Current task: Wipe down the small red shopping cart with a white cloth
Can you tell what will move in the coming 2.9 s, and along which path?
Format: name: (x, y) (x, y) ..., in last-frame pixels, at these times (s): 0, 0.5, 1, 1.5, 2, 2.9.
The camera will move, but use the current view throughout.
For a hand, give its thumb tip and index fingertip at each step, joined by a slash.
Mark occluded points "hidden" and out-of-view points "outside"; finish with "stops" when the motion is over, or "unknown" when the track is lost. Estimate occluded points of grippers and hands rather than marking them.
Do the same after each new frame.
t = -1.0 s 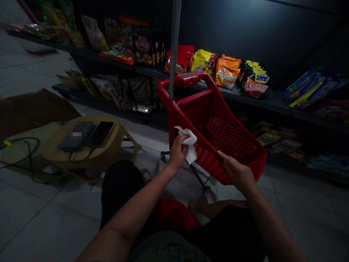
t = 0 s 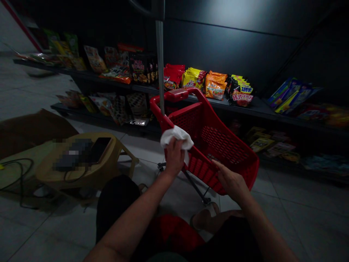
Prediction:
small red shopping cart: (204, 143) (207, 142) (215, 142) (215, 142) (215, 142) (204, 143)
white cloth: (178, 139) (191, 146) (198, 159) (202, 162) (198, 166) (195, 147)
left hand: (182, 149)/(184, 139) (195, 161)/(202, 154) (198, 157)/(201, 152) (194, 153)/(189, 151) (199, 170)/(194, 154) (183, 152)/(193, 145)
right hand: (220, 172)/(213, 160) (222, 172)/(215, 163) (228, 167)/(227, 153) (223, 160)/(221, 160) (204, 177)/(208, 165) (224, 177)/(221, 178)

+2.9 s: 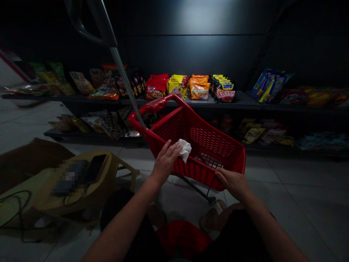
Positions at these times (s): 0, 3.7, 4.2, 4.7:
small red shopping cart: (191, 144) (180, 144) stops
white cloth: (184, 149) (170, 159) (164, 158) hidden
left hand: (174, 156)/(182, 148) (174, 162)/(171, 158) (169, 161)/(164, 158) unknown
right hand: (217, 173)/(215, 174) (215, 175)/(214, 184) (216, 175)/(214, 183) (220, 174)/(218, 182)

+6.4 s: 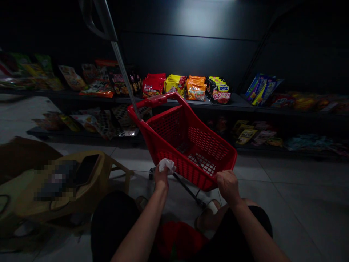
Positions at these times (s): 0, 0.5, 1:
white cloth: (167, 166) (163, 162) (179, 171)
left hand: (167, 165)/(163, 162) (165, 163)/(156, 157) (179, 171)/(174, 165)

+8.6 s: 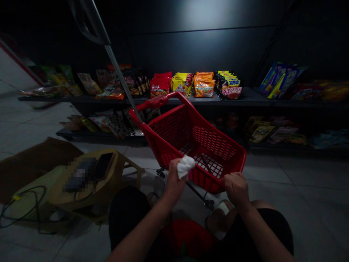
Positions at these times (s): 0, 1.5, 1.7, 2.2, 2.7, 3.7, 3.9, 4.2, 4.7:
small red shopping cart: (189, 144) (187, 144) (188, 144) (187, 147) (195, 147) (202, 140) (203, 140) (200, 140) (200, 143)
white cloth: (185, 166) (206, 189) (201, 191) (192, 184) (189, 175) (176, 167) (182, 177) (170, 167) (162, 166)
left hand: (185, 169)/(182, 161) (203, 193)/(207, 184) (200, 198)/(202, 187) (196, 188)/(191, 183) (192, 177)/(188, 174) (178, 171)/(179, 161) (180, 184)/(183, 174) (171, 170)/(173, 165) (162, 170)/(163, 161)
right hand: (226, 177)/(224, 185) (214, 194)/(218, 198) (208, 197)/(212, 203) (226, 168)/(222, 163) (230, 163)/(224, 153) (205, 170)/(204, 174) (207, 176)/(205, 178) (209, 163)/(207, 164) (202, 172)/(205, 177)

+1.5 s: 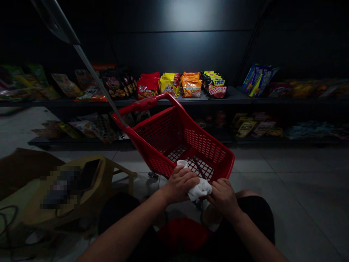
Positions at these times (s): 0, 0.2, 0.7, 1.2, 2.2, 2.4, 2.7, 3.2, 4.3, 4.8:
small red shopping cart: (177, 144) (178, 144) (178, 148) (185, 146) (191, 139) (192, 140) (190, 139) (190, 142) (229, 139) (222, 138)
white cloth: (197, 186) (193, 189) (184, 183) (181, 175) (168, 168) (174, 178) (162, 169) (153, 169) (181, 163) (184, 172)
left hand: (195, 191)/(199, 181) (192, 196)/(194, 185) (188, 186)/(183, 182) (184, 176)/(180, 174) (170, 172)/(170, 162) (173, 185)/(174, 174) (163, 171)/(164, 166) (153, 172)/(154, 164) (181, 167)/(175, 157) (184, 174)/(178, 165)
right hand: (205, 190)/(210, 193) (200, 194)/(204, 199) (215, 164)/(211, 160) (219, 159)/(213, 150) (196, 168)/(195, 172) (198, 173)/(196, 176) (199, 161)/(197, 163) (193, 171)/(196, 175) (200, 163)/(206, 170) (213, 167)/(218, 175)

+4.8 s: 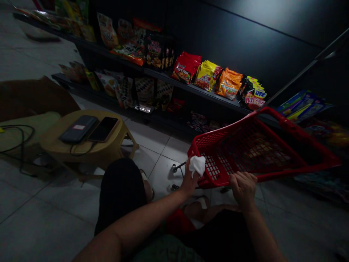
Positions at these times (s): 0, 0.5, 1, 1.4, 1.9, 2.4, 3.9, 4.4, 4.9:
small red shopping cart: (254, 151) (245, 145) (246, 143) (245, 144) (247, 143) (248, 146) (246, 149) (246, 151) (242, 143)
white cloth: (197, 165) (197, 170) (206, 181) (191, 158) (190, 151) (192, 160) (192, 174) (200, 192) (194, 183)
left hand: (197, 167)/(193, 156) (191, 174)/(194, 158) (202, 182)/(204, 169) (193, 164)/(189, 152) (190, 155)/(188, 147) (192, 158)/(189, 152) (190, 169)/(189, 163) (197, 182)/(195, 175) (195, 176)/(193, 171)
right hand: (231, 174)/(232, 183) (229, 167)/(228, 177) (228, 166)/(228, 175) (226, 164)/(226, 174) (229, 167)/(229, 176) (237, 172)/(237, 181) (237, 175)/(239, 185) (239, 177)/(241, 187) (227, 168)/(229, 178)

